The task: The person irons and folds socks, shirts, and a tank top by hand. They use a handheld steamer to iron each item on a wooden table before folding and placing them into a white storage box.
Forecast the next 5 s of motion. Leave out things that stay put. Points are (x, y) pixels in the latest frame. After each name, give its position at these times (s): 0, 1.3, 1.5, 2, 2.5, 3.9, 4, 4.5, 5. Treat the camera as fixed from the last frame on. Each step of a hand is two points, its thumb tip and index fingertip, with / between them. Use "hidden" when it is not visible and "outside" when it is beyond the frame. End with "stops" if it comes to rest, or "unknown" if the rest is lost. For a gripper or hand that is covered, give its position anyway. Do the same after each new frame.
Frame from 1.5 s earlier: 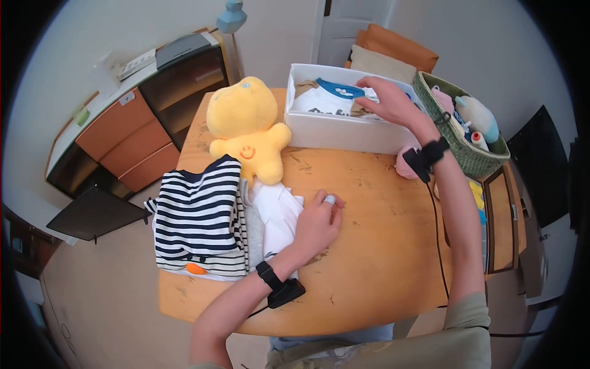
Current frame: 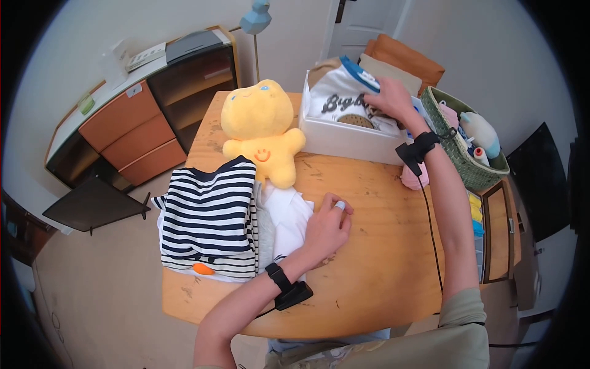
white burger-print shirt bunched with pink garment: (343, 97) (362, 63) (250, 107) (218, 40) (209, 217) (247, 250) stops
dark gray shirt with teal lettering: hidden hidden hidden (338, 123) (338, 123) (342, 115) (344, 107) (236, 59) (213, 201)
left hand: (346, 218)/(346, 215) (347, 221)/(347, 217) (348, 221)/(348, 217) (348, 221)/(349, 218) (349, 229)/(346, 232) (350, 222)/(351, 220) (350, 223)/(351, 220) (350, 223)/(351, 219) (355, 228)/(352, 221)
right hand: (367, 98)/(370, 87) outside outside outside (206, 215)/(217, 179) (356, 119)/(359, 108) (358, 103)/(360, 93) (278, 14)/(268, 1) (245, 180)/(246, 137)

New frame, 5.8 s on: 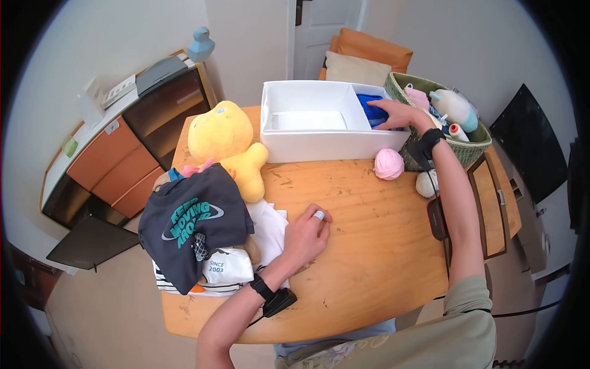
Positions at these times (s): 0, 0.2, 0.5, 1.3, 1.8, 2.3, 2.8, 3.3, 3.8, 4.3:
blue sock bundle with gray toes: (373, 110) (373, 110) (373, 110) (370, 110) (369, 110) (371, 108) (385, 87) (360, 209) (359, 231) (358, 226)
left hand: (326, 224)/(326, 223) (326, 224)/(326, 222) (326, 224)/(326, 222) (326, 223)/(326, 222) (325, 225)/(326, 224) (326, 225)/(326, 224) (325, 224)/(325, 222) (333, 216)/(331, 202) (346, 236)/(336, 210) (343, 232)/(333, 207)
right hand: (377, 130)/(369, 104) (372, 120)/(369, 102) (371, 120)/(369, 103) (369, 115)/(368, 101) (363, 117)/(371, 104) (364, 116)/(376, 104) (388, 87)/(393, 84) (373, 183)/(353, 190) (352, 241)/(350, 214) (354, 237)/(356, 209)

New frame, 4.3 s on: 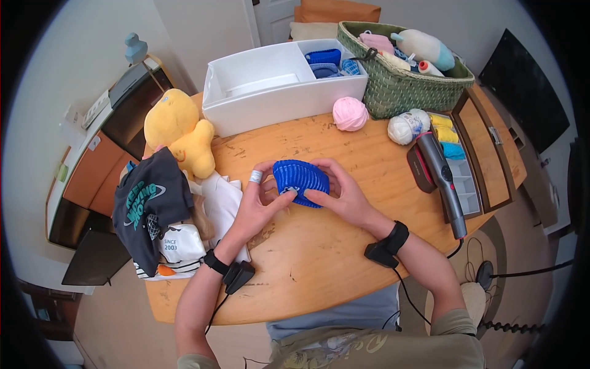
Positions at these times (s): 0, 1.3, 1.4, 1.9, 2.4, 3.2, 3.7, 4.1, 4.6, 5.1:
blue sock bundle with gray toes: (301, 182) (298, 187) (309, 176) (303, 187) (303, 184) (303, 184) (303, 187) (298, 191) (289, 196) (301, 193)
left hand: (293, 193)/(279, 167) (294, 196)/(278, 171) (295, 197)/(282, 165) (296, 203)/(287, 174) (297, 201)/(285, 164) (290, 201)/(286, 164) (288, 206)/(292, 169) (278, 196)/(285, 170) (271, 188)/(275, 170) (282, 196)/(284, 171)
right hand: (307, 197)/(307, 166) (307, 198)/(315, 179) (309, 195)/(318, 176) (305, 204)/(304, 169) (309, 201)/(310, 177) (304, 200)/(309, 171) (304, 202)/(309, 174) (302, 203)/(305, 180) (300, 213)/(304, 178) (305, 202)/(315, 176)

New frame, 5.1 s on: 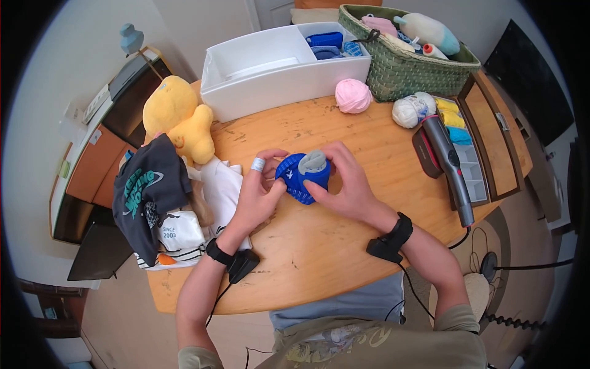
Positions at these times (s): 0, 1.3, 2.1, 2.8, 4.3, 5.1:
blue sock bundle with gray toes: (302, 176) (291, 166) (287, 160) (284, 164) (293, 176) (306, 177)
left hand: (283, 180)/(285, 154) (262, 156)/(265, 150) (243, 149)/(254, 145) (237, 146)/(245, 141) (273, 171)/(271, 147) (295, 182)/(288, 147)
right hand: (307, 186)/(316, 158) (306, 182)/(311, 152) (325, 158)/(322, 140) (319, 178)/(318, 151) (311, 188)/(311, 167) (312, 172)/(316, 157)

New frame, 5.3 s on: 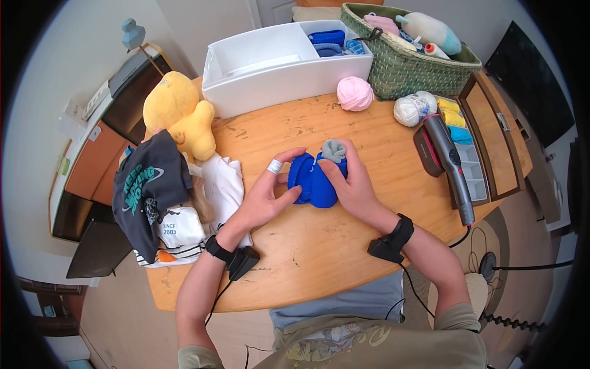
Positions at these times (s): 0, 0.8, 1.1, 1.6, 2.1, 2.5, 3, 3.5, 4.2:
blue sock bundle with gray toes: (316, 176) (302, 170) (302, 170) (304, 178) (306, 182) (306, 181) (292, 173) (298, 180) (287, 168)
left hand: (304, 188)/(302, 150) (281, 161)/(281, 154) (287, 166)/(290, 151) (294, 185)/(302, 171) (311, 197)/(300, 162) (312, 205)/(299, 162) (285, 178)/(268, 143) (301, 187)/(282, 151) (279, 161)/(260, 142)
right hand: (318, 163)/(326, 147) (307, 178)/(318, 148) (305, 185)/(310, 152) (308, 196)/(309, 144) (309, 200)/(302, 150) (304, 204)/(305, 158) (314, 172)/(301, 160) (311, 182)/(309, 170) (318, 188)/(306, 173)

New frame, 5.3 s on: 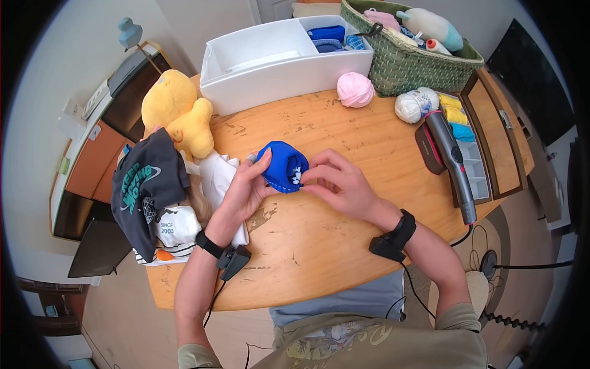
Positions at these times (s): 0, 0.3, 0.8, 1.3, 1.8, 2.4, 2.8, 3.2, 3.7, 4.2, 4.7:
blue sock bundle with gray toes: (283, 166) (283, 166) (278, 164) (280, 161) (282, 162) (283, 162) (292, 166) (298, 167) (297, 167) (290, 165) (299, 172)
left hand: (267, 150)/(282, 152) (271, 153)/(271, 148) (272, 154)/(259, 141) (275, 154)/(259, 141) (282, 157)/(259, 142) (282, 158)/(261, 153) (299, 175)/(281, 153) (296, 182)/(297, 165) (295, 179)/(290, 158) (292, 169)/(278, 150) (299, 181)/(291, 156)
right hand: (307, 192)/(304, 179) (307, 191)/(310, 184) (307, 193)/(308, 184) (304, 190)/(311, 183) (307, 190)/(311, 182) (314, 184)/(316, 176) (321, 163)/(327, 160) (325, 161)/(325, 158) (326, 161)/(329, 159) (320, 164)/(321, 154) (320, 163)/(321, 154)

